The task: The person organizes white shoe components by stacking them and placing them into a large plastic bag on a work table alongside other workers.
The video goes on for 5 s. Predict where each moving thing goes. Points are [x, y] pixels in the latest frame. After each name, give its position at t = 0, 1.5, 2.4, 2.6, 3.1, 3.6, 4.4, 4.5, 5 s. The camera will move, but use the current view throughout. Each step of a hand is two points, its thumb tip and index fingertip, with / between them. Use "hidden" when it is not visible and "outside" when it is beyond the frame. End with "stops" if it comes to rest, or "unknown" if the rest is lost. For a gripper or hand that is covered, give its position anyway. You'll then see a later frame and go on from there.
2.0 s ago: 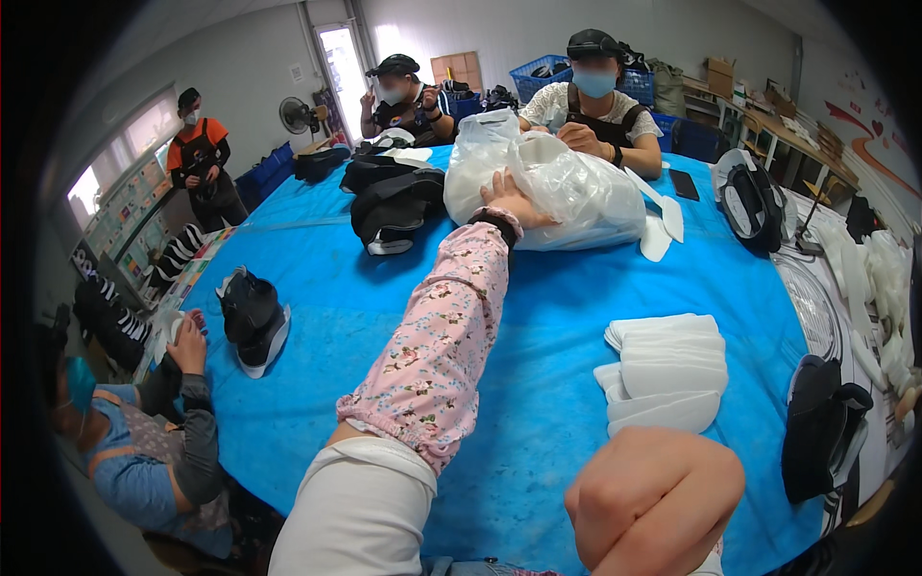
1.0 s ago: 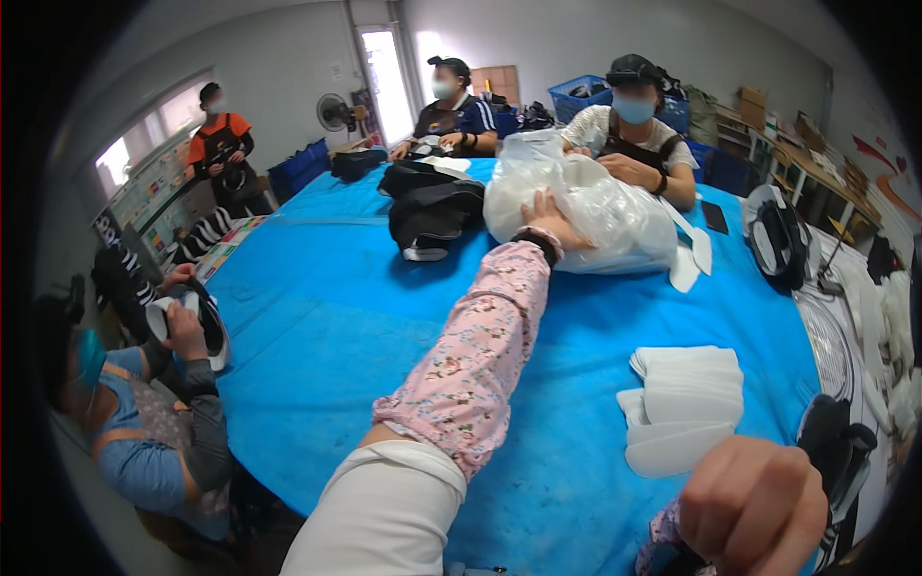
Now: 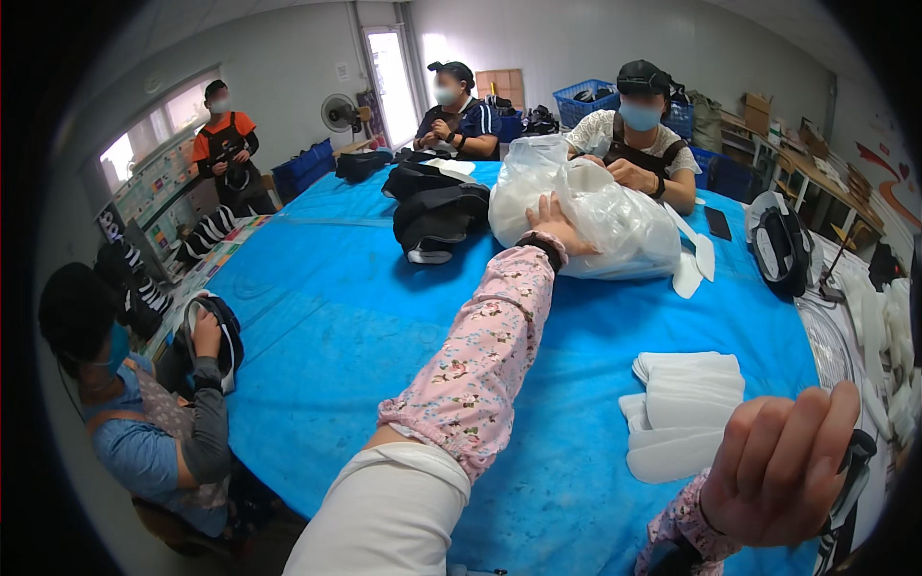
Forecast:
right hand: [825, 459]/[818, 442] [836, 452]/[811, 468] [847, 456]/[817, 466] [847, 456]/[816, 468] [843, 452]/[814, 463] [848, 452]/[816, 466] [849, 450]/[817, 464] [847, 449]/[818, 464] [856, 443]/[831, 464]

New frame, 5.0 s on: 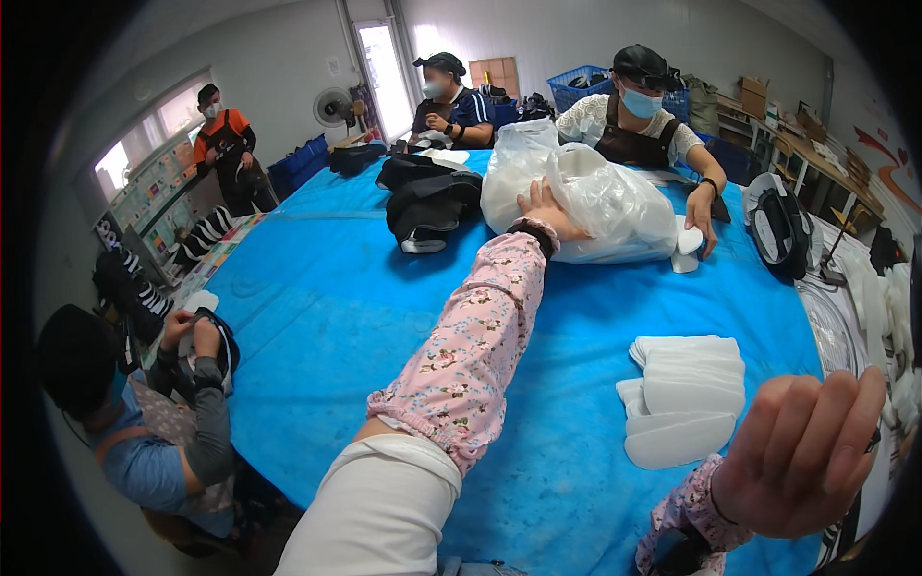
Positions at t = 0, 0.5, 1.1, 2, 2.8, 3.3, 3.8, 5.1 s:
white plastic bag of insoles: [576, 199] [576, 199] [576, 199] [576, 199] [576, 199] [576, 199] [576, 199] [604, 211]
right hand: [859, 444]/[831, 465] [861, 440]/[842, 449] unknown

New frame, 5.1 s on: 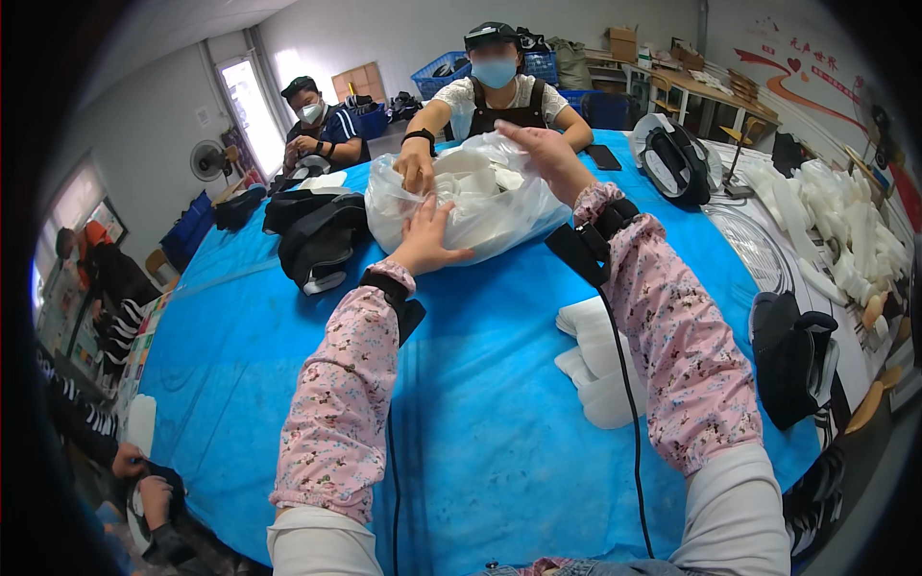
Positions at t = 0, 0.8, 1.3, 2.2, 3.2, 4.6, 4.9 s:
left hand: [470, 256]/[450, 204] [462, 246]/[435, 195] [465, 247]/[440, 199] [344, 160]/[345, 151] [478, 179]/[474, 170] [489, 213]/[491, 205] [490, 216]/[493, 207]
right hand: [514, 125]/[506, 138] [562, 149]/[558, 156] [567, 161]/[563, 168] [574, 160]/[571, 172] [507, 199]/[505, 192] [492, 246]/[494, 245] [492, 247]/[496, 248]

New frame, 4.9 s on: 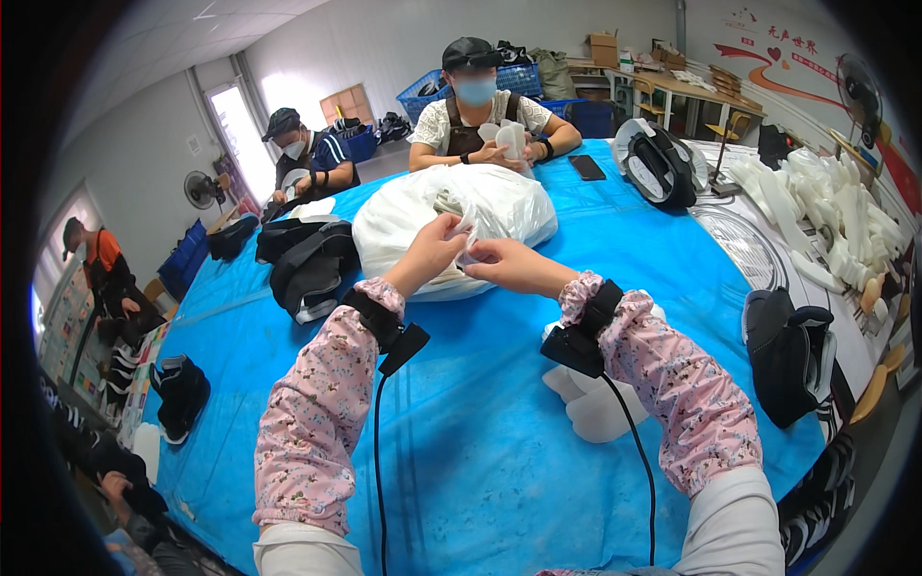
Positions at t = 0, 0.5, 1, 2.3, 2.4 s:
white plastic bag of insoles: [454, 230] [455, 230] [461, 229] [502, 246] [503, 245]
left hand: [465, 238]/[468, 229] [463, 217]/[460, 211] [437, 200]/[435, 185] [417, 266]/[441, 285] [421, 265]/[445, 284]
right hand: [467, 269]/[472, 269] [470, 267]/[475, 252] [410, 199]/[412, 170] [564, 137]/[569, 164] [570, 134]/[576, 162]

